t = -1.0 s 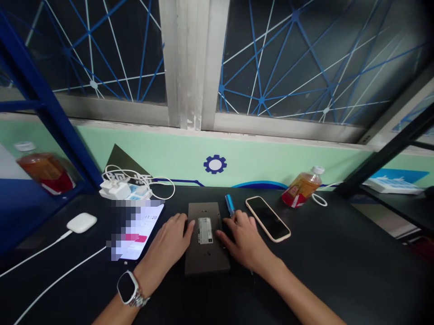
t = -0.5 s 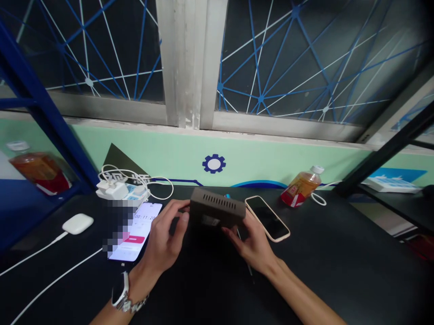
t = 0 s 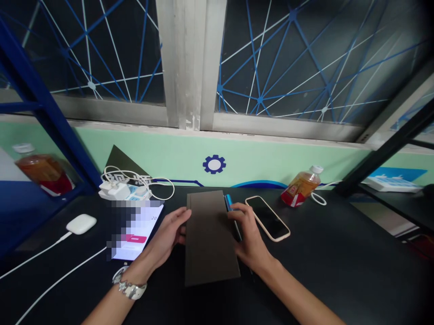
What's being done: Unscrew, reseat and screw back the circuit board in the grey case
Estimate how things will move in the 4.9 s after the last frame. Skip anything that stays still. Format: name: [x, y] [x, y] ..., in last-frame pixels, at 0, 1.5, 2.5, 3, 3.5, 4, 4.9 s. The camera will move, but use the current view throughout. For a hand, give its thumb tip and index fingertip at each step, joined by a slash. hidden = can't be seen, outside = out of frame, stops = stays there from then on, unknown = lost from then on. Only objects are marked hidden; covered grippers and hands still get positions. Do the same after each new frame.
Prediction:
grey metal case cover: [211, 237] [193, 194] [198, 195] stops
blue-handled screwdriver: [236, 225] [236, 225] [237, 229] [223, 183] [215, 185] [211, 187] [209, 186]
left hand: [195, 212]/[196, 216] [190, 228]/[187, 227] [208, 212]/[215, 211] [204, 210]/[212, 208] [210, 208]/[215, 205] [209, 209]/[213, 208] [209, 206]/[215, 204]
right hand: [229, 229]/[228, 215] [200, 204]/[203, 198] [226, 214]/[237, 220] [224, 171]/[229, 174] [211, 180]/[220, 180] [209, 182]/[218, 181] [205, 182]/[220, 185]

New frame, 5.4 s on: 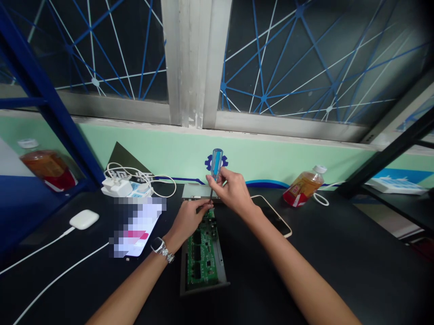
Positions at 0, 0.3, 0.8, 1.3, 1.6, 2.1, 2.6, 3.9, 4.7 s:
right hand: [209, 178]/[220, 185] [210, 178]/[219, 185] [211, 179]/[215, 184] [209, 178]/[221, 185] [209, 179]/[218, 185] [208, 189]/[213, 192] [210, 191]/[211, 194] [208, 194]/[211, 192] [209, 193]/[207, 197]

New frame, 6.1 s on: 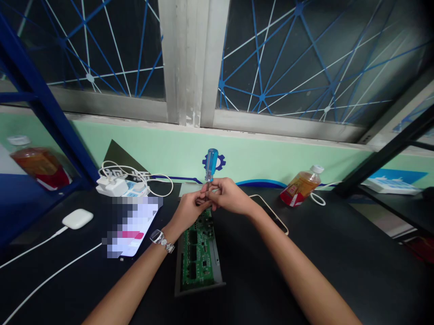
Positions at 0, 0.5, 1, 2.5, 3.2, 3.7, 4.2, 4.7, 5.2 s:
blue-handled screwdriver: [208, 181] [212, 182] [209, 180] [210, 181] [215, 174] [243, 204] [241, 208] stops
left hand: [213, 202]/[213, 204] [212, 205]/[215, 204] [208, 202]/[210, 203] [209, 202]/[212, 202] [200, 203]/[204, 200] [199, 225]/[202, 222] [198, 222]/[201, 223] [194, 220]/[196, 222] [196, 221]/[197, 222]
right hand: [206, 195]/[203, 195] [205, 196]/[208, 192] [207, 194]/[209, 191] [205, 191]/[203, 191] [210, 186]/[211, 188] [230, 208]/[239, 206] [229, 211]/[237, 211] stops

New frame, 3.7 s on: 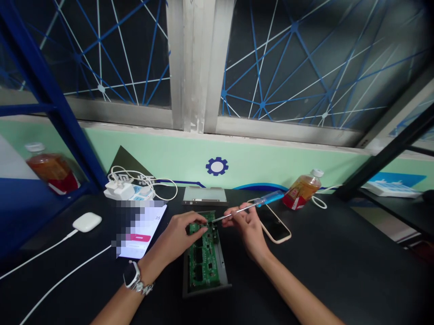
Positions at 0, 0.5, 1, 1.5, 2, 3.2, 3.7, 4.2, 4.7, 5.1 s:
grey case base with green circuit board: [206, 253] [206, 253] [206, 253] [206, 253] [206, 253] [220, 257] stops
blue-handled screwdriver: [248, 208] [246, 212] [247, 212] [244, 213] [250, 209] [241, 191] [211, 184] [211, 185] [212, 186] [214, 187]
tiny screw: [207, 223] [209, 221] [204, 222] hidden hidden hidden [171, 227] stops
left hand: [205, 228]/[208, 225] [204, 225]/[208, 226] [201, 223]/[203, 225] [203, 224]/[204, 225] [183, 215]/[184, 218] [198, 226]/[206, 216] [200, 225]/[208, 216] [202, 223]/[209, 214] [211, 211]/[218, 209] [211, 209]/[217, 206]
right hand: [235, 211]/[243, 210] [235, 214]/[241, 214] [235, 213]/[243, 214] [235, 213]/[240, 213] [239, 209]/[244, 209] [222, 203]/[227, 203] [205, 201]/[208, 202] [206, 203]/[206, 204] [206, 204]/[205, 200] [206, 187]/[216, 189]

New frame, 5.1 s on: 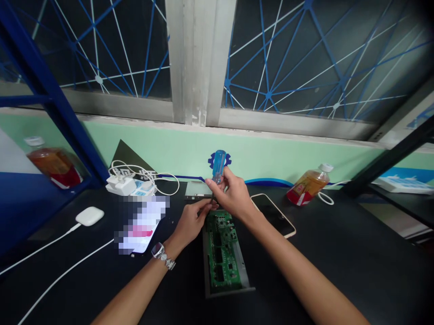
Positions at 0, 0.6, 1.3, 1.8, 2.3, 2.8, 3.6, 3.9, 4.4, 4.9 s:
right hand: [207, 182]/[218, 184] [207, 182]/[213, 186] [210, 189]/[212, 192] [212, 189]/[212, 193] [210, 188]/[209, 193] [210, 189]/[206, 189] [207, 190]/[205, 195] [209, 189]/[206, 193] [207, 191]/[207, 191] [209, 190]/[212, 192]

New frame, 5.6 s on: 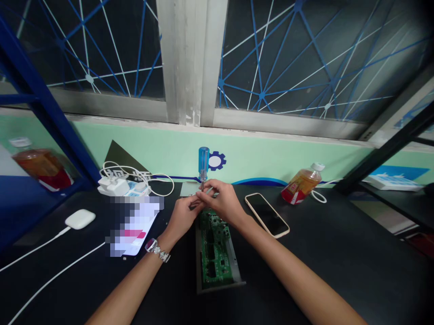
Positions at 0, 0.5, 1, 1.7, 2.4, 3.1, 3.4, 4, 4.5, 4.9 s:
blue-handled screwdriver: [203, 179] [204, 180] [205, 181] [204, 181] [207, 178] [246, 202] [247, 203] stops
left hand: [208, 203]/[211, 199] [203, 204]/[207, 199] [208, 204]/[211, 201] [206, 204]/[209, 203] [202, 205]/[204, 200] [200, 224]/[203, 223] [202, 221]/[205, 222] [200, 220]/[202, 222] [188, 213]/[191, 216] [164, 222]/[168, 223]
right hand: [199, 194]/[201, 192] [203, 193]/[199, 192] [199, 194]/[202, 193] [198, 196]/[198, 194] [203, 193]/[202, 196] [229, 208]/[238, 206] [229, 209]/[239, 208] [233, 209]/[240, 208] [236, 205]/[241, 205] [235, 206]/[241, 206]

